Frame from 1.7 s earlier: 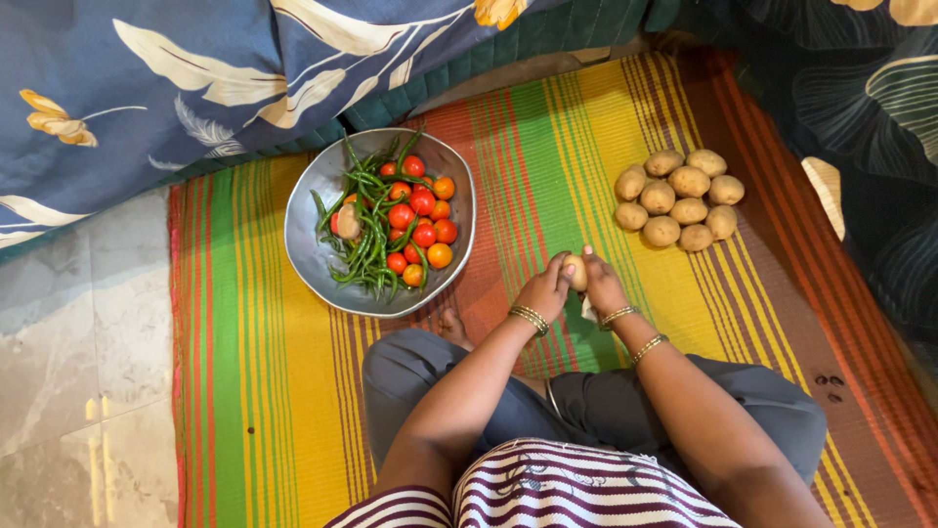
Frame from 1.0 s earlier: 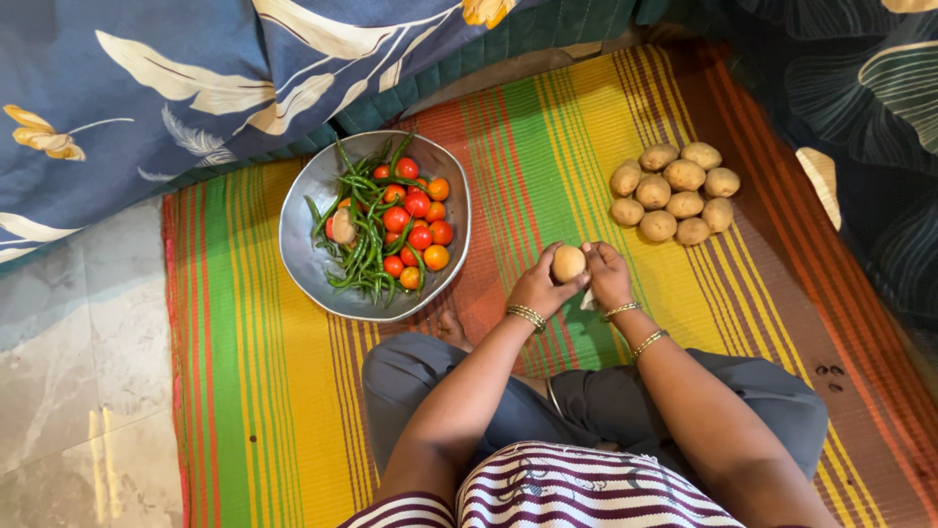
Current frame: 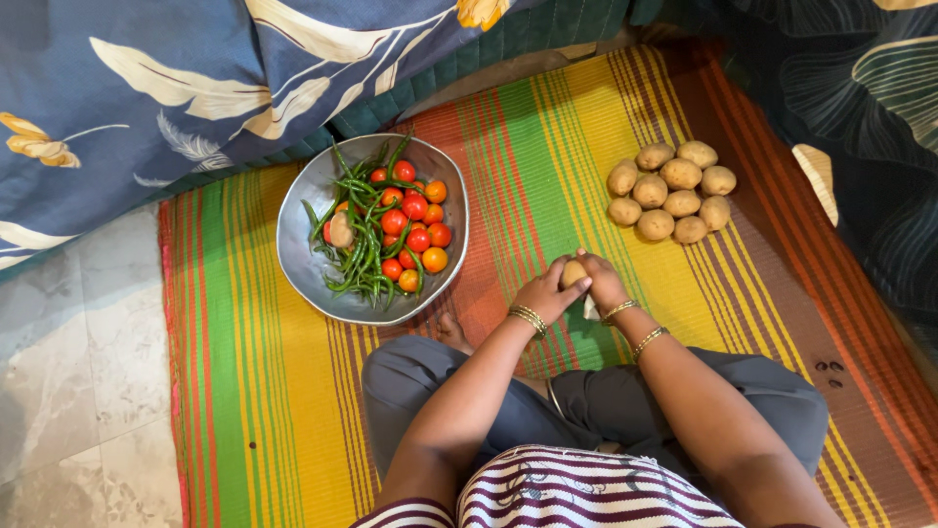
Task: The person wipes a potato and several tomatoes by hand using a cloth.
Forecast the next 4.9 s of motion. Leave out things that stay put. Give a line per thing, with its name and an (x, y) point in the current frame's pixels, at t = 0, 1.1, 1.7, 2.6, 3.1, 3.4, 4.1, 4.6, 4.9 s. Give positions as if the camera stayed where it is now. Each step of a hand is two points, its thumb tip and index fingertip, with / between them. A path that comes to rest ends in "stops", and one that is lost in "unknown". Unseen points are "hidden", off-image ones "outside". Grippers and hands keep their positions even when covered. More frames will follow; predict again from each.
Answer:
left hand: (591, 282)/(569, 257) (597, 289)/(556, 277) (569, 259)/(554, 274) (589, 281)/(563, 281) (552, 251)/(553, 259) (558, 259)/(555, 258) (575, 272)/(564, 253) (579, 271)/(554, 277) (563, 262)/(558, 281)
right hand: (582, 252)/(573, 262) (578, 251)/(569, 273) (574, 256)/(564, 279) (572, 252)/(563, 278) (575, 256)/(569, 246) (573, 254)/(567, 252) (586, 245)/(573, 260) (577, 248)/(568, 262) (572, 253)/(571, 251)

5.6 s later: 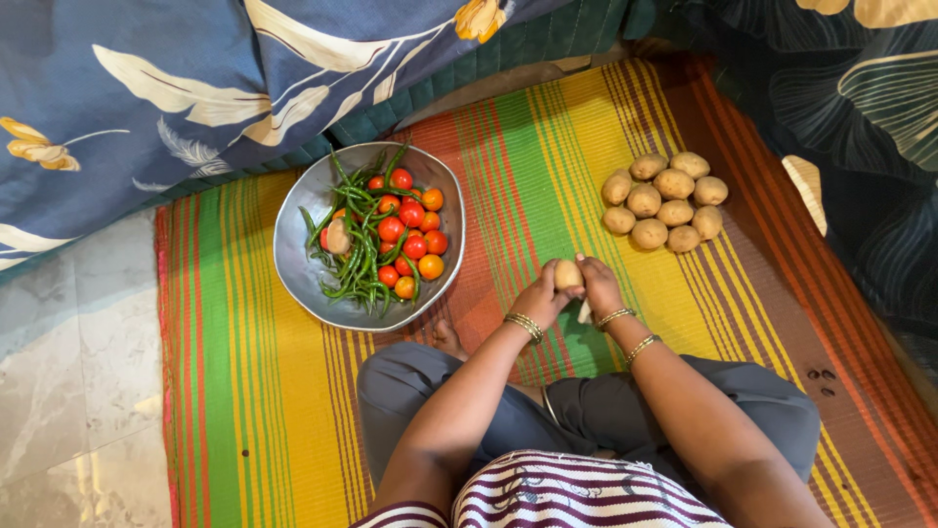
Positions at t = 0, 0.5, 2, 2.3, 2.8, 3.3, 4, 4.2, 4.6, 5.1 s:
left hand: (583, 287)/(557, 259) (584, 307)/(566, 266) (580, 283)/(559, 282) (562, 271)/(559, 269) (583, 285)/(573, 257) (553, 256)/(555, 257) (576, 297)/(567, 253) (584, 297)/(559, 261) (577, 282)/(560, 270) (593, 300)/(572, 268)

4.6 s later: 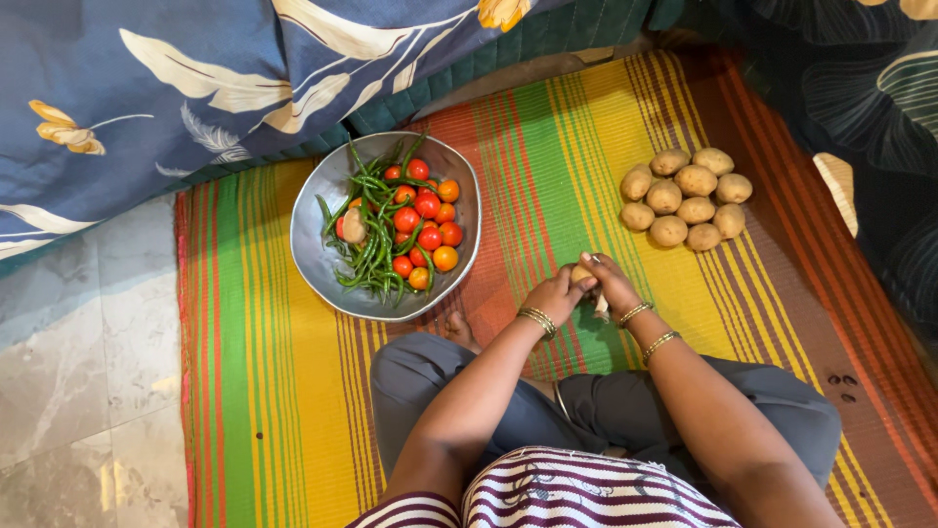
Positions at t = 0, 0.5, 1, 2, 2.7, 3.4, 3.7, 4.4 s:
left hand: (593, 280)/(576, 268) (609, 299)/(587, 265) (583, 269)/(575, 266) (602, 296)/(578, 273) (585, 296)/(574, 258) (588, 294)/(562, 265) (589, 297)/(560, 271) (596, 286)/(581, 267)
right hand: (587, 255)/(583, 264) (604, 248)/(594, 266) (601, 250)/(591, 267) (597, 256)/(587, 269) (587, 260)/(578, 268) (577, 263)/(575, 268) (572, 269)/(575, 279) (591, 255)/(585, 270)

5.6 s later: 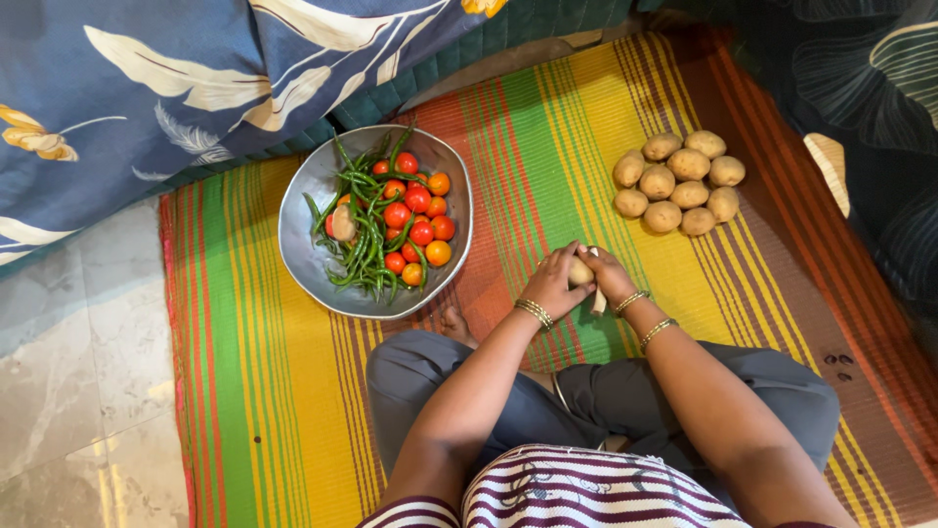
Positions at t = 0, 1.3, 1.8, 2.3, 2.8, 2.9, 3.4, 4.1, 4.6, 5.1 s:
light brown potato: (579, 270) (579, 267) (579, 265) (591, 267) (584, 266) (586, 266) (580, 254) (585, 261) (593, 259) (652, 244)
small white cloth: (598, 299) (601, 299) (605, 298) (608, 294) (606, 295) (605, 296) (606, 293) (599, 293) (608, 296) (644, 278)
left hand: (595, 289)/(576, 240) (575, 257)/(569, 257) (599, 281)/(571, 250) (597, 285)/(581, 250) (592, 273)/(578, 246) (582, 269)/(580, 243) (589, 260)/(568, 236) (590, 288)/(579, 241) (593, 274)/(584, 241) (592, 263)/(591, 256)
right hand: (583, 247)/(575, 258) (585, 244)/(575, 272) (588, 241)/(581, 262) (599, 235)/(591, 252) (593, 241)/(586, 256) (591, 244)/(583, 259) (599, 239)/(591, 258) (593, 243)/(582, 252) (603, 243)/(588, 259) (644, 236)/(657, 247)

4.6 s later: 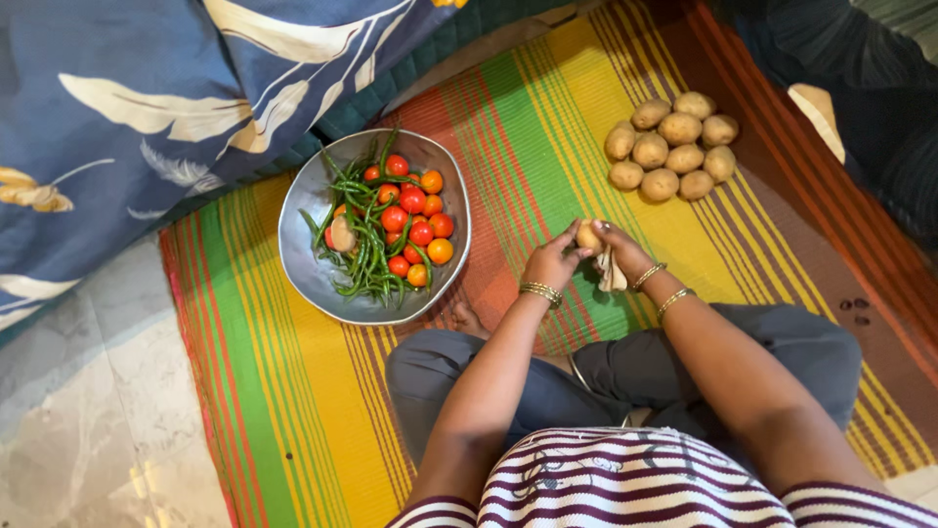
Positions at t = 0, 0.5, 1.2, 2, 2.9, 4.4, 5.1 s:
light brown potato: (589, 236) (647, 213) (646, 191) stops
small white cloth: (610, 271) (643, 249) (643, 238) (646, 242) (626, 250) (630, 277) (627, 267)
left hand: (591, 252)/(578, 219) (589, 240)/(587, 233) (591, 245)/(589, 238) (560, 264)/(558, 234) (431, 246)/(396, 235) (450, 228)/(404, 212) (380, 220)/(352, 221)
right hand: (598, 219)/(585, 237) (638, 206)/(653, 215) (630, 210)/(653, 200) (636, 216)/(659, 209) (607, 237)/(619, 227) (596, 268)/(608, 266) (602, 276)/(609, 228)

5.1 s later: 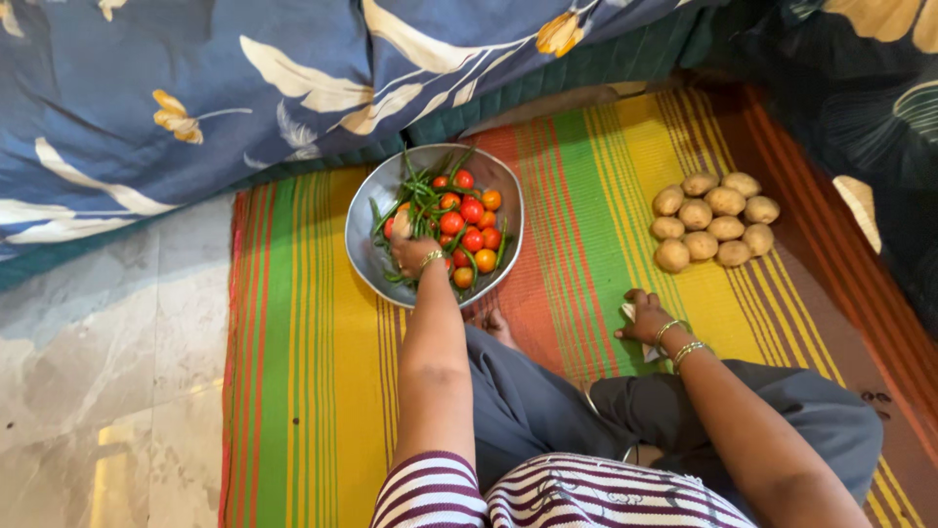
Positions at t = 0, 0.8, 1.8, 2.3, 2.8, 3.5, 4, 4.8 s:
small white cloth: (639, 331) (639, 330) (632, 323) (630, 323) (608, 331) (606, 319) (608, 335) (600, 336)
light brown potato: (403, 221) (404, 211) (400, 214) (486, 238) (621, 303) (616, 277) (609, 275) (599, 271)
left hand: (418, 238)/(393, 233) (416, 215)/(394, 225) (393, 218)/(376, 220) (453, 235)/(459, 227) (594, 278)/(604, 292) (611, 273)/(605, 314) (606, 282)/(599, 273) (610, 280)/(601, 275)
right hand: (614, 335)/(627, 291) (617, 336)/(630, 293) (615, 338)/(631, 299) (615, 305)/(630, 293) (613, 280)/(609, 275) (619, 265)/(612, 275) (609, 278)/(596, 284) (608, 284)/(593, 288)

